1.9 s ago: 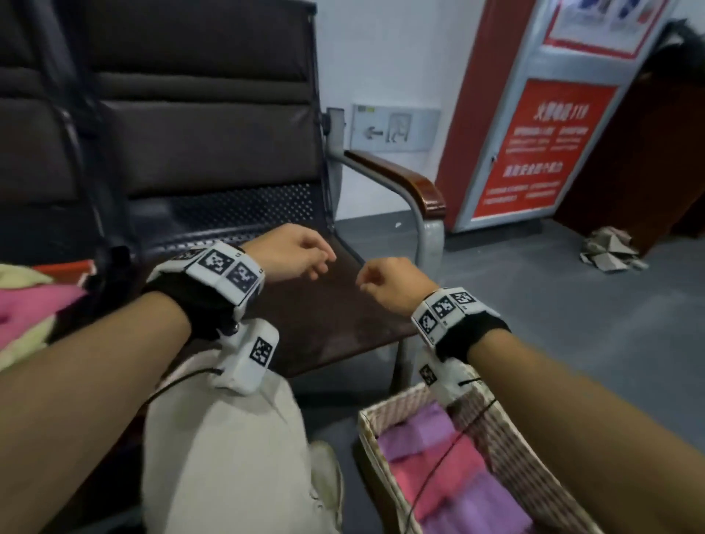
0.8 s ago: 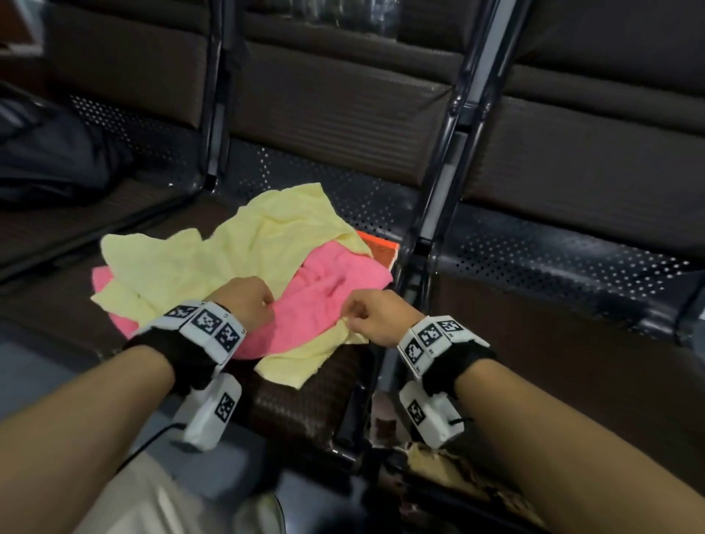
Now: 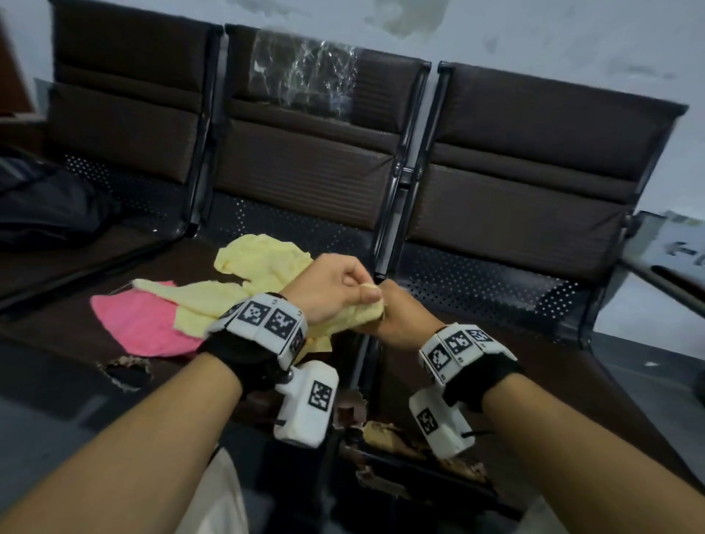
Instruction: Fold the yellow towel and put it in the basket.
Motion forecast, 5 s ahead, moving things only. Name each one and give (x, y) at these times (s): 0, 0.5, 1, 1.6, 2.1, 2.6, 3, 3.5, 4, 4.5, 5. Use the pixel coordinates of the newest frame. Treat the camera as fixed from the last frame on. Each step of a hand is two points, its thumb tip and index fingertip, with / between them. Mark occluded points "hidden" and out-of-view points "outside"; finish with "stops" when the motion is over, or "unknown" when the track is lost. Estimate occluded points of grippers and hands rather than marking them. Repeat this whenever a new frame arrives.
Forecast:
yellow towel: (314, 314) (450, 352) (460, 356) (455, 377) (466, 369) (463, 350) (454, 341) (468, 331) (465, 349) stops
left hand: (378, 293)/(370, 290) (448, 299)/(421, 303) (441, 293)/(425, 315) (447, 372)/(422, 372) (448, 389)/(440, 385) (460, 271)/(432, 293) (450, 269)/(448, 292) (452, 278)/(438, 286) (443, 287)/(444, 286) (450, 289)/(457, 291) (444, 290)/(457, 288)
right hand: (350, 320)/(345, 302) (495, 274)/(489, 276) (475, 316)/(478, 308) (484, 398)/(491, 391) (491, 327)/(486, 325) (473, 302)/(473, 295) (441, 307)/(444, 313) (502, 275)/(498, 280) (460, 297)/(458, 301) (456, 295)/(456, 298) (463, 287)/(461, 300)

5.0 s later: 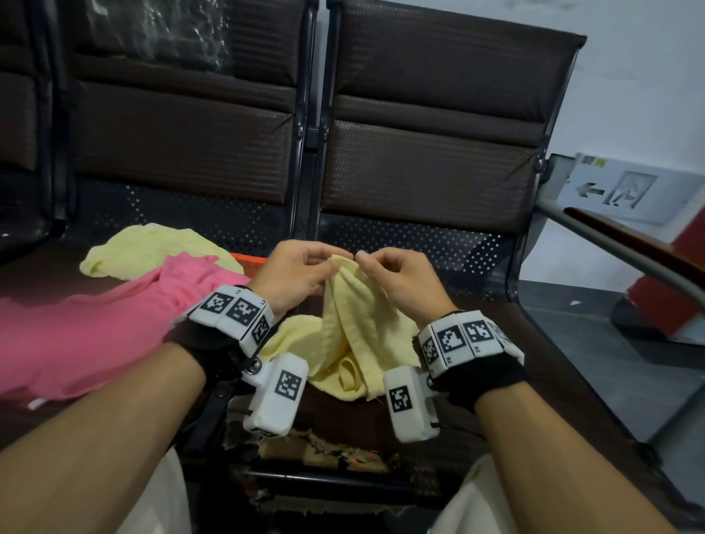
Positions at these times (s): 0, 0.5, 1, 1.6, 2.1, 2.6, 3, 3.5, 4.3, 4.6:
yellow towel: (352, 333) (317, 340) (317, 347) (338, 364) (357, 291) (373, 339) (370, 376) (362, 389) (371, 399) (361, 388)
left hand: (337, 263)/(352, 258) (276, 259)/(280, 259) (264, 256)/(275, 262) (253, 294)/(261, 285) (210, 167)/(222, 168) (247, 173)/(257, 175) (319, 239)/(325, 234) (337, 260)/(347, 254) (367, 291)/(380, 293) (311, 252)/(334, 261)
right hand: (356, 255)/(356, 271) (356, 354)/(365, 358) (421, 383)/(422, 363) (446, 344)/(464, 340) (526, 214)/(533, 220) (544, 205)/(526, 240) (439, 270)/(429, 261) (385, 304)/(385, 308) (372, 298)/(381, 302) (360, 342)/(369, 348)

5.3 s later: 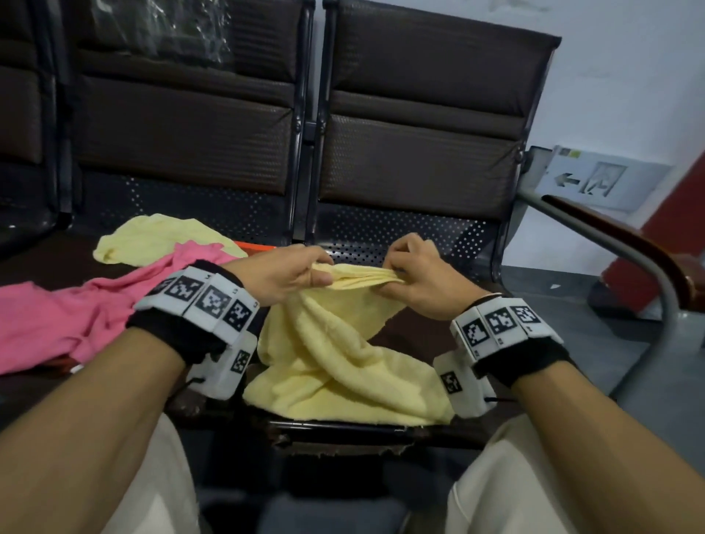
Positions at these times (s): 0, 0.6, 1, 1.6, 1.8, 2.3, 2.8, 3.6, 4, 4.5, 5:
yellow towel: (342, 352) (368, 336) (393, 200) (412, 302) (412, 354) (387, 329) (387, 334) (381, 336) (374, 340) (420, 287) outside
left hand: (332, 280)/(333, 267) (347, 246)/(343, 250) (350, 97)/(345, 108) (384, 257)/(379, 260) (381, 303)/(381, 309) (358, 285)/(355, 268) (376, 370)/(372, 344) (349, 319)/(352, 320) (341, 323)/(350, 319) (427, 303)/(420, 253) (660, 354)/(648, 357)
right hand: (373, 287)/(384, 285) (420, 262)/(419, 267) (434, 100)/(433, 100) (436, 290)/(435, 294) (435, 325)/(437, 332) (415, 297)/(420, 281) (416, 386)/(400, 350) (403, 329)/(409, 322) (393, 328)/(411, 323) (426, 269)/(435, 223) outside

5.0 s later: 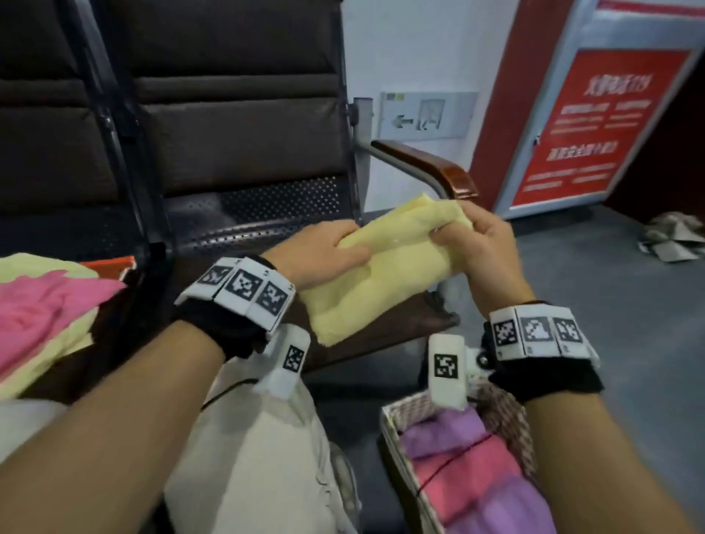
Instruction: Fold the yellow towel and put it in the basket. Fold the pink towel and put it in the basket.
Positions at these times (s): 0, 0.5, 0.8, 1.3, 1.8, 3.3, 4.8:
yellow towel: (380, 266) (504, 446) (477, 481) (471, 494) hidden hidden hidden
pink towel: (42, 310) (42, 310) (42, 310) (42, 310) (42, 310) (135, 269) (196, 276)
left hand: (376, 252)/(370, 257) (474, 443)/(469, 429) (450, 465)/(449, 457) (408, 331)/(416, 323) (127, 243)/(130, 238) (84, 249)/(83, 264) (159, 260)/(157, 262)
right hand: (437, 239)/(427, 218) (535, 435)/(541, 419) (500, 456)/(504, 446) (451, 367)/(444, 362) (207, 240)/(206, 239) (163, 145)/(156, 147) (230, 196)/(224, 205)

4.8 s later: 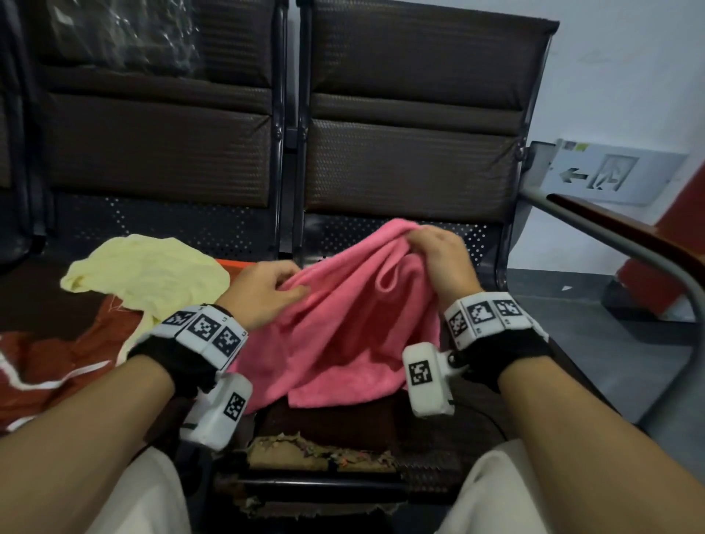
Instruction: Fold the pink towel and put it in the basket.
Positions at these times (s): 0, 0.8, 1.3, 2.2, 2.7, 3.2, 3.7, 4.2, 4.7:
pink towel: (347, 325) (364, 352) (353, 335) (351, 344) (349, 351) (350, 354) (354, 357) (294, 343) (299, 369)
left hand: (308, 291)/(306, 293) (348, 265)/(341, 300) (333, 270)/(338, 251) (328, 273)/(332, 266) (340, 293)/(344, 291) (357, 307)/(362, 299) (350, 297)/(340, 313) (254, 236)/(278, 248) (220, 235)/(235, 256)
right hand: (408, 237)/(404, 248) (419, 379)/(420, 369) (390, 272)/(391, 268) (362, 288)/(363, 298) (351, 310)/(348, 302) (357, 295)/(361, 290) (354, 294)/(360, 293) (360, 344)/(381, 336) (409, 319)/(418, 344)

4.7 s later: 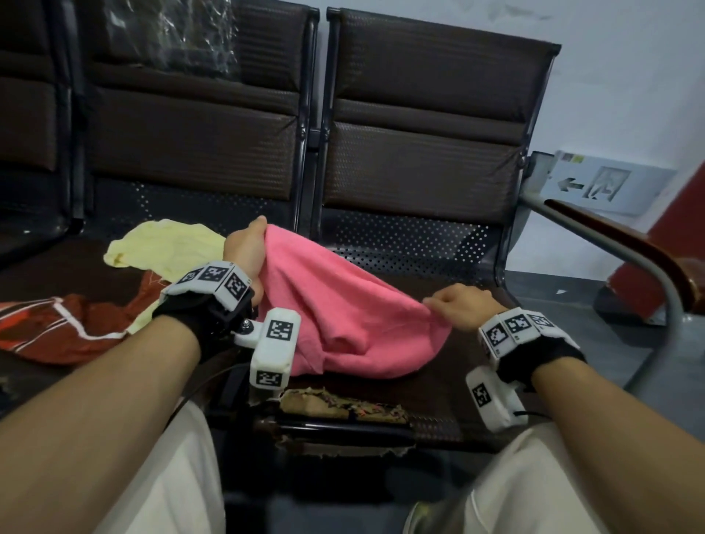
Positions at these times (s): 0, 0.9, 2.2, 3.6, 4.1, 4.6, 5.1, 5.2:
pink towel: (344, 314) (378, 306) (384, 272) (366, 320) (361, 322) (354, 326) (364, 332) (366, 329)
left hand: (265, 216)/(273, 236) (334, 192)/(332, 209) (286, 167)/(297, 170) (363, 241)/(373, 243) (335, 241)/(352, 240) (358, 211)/(359, 250) (338, 279)/(334, 284) (347, 275)/(336, 281)
right hand: (420, 297)/(427, 320) (453, 260)/(447, 256) (492, 187)/(487, 200) (364, 250)/(373, 249) (363, 280)/(382, 278) (374, 300)/(385, 296) (406, 305)/(396, 303) (417, 287)/(406, 285)

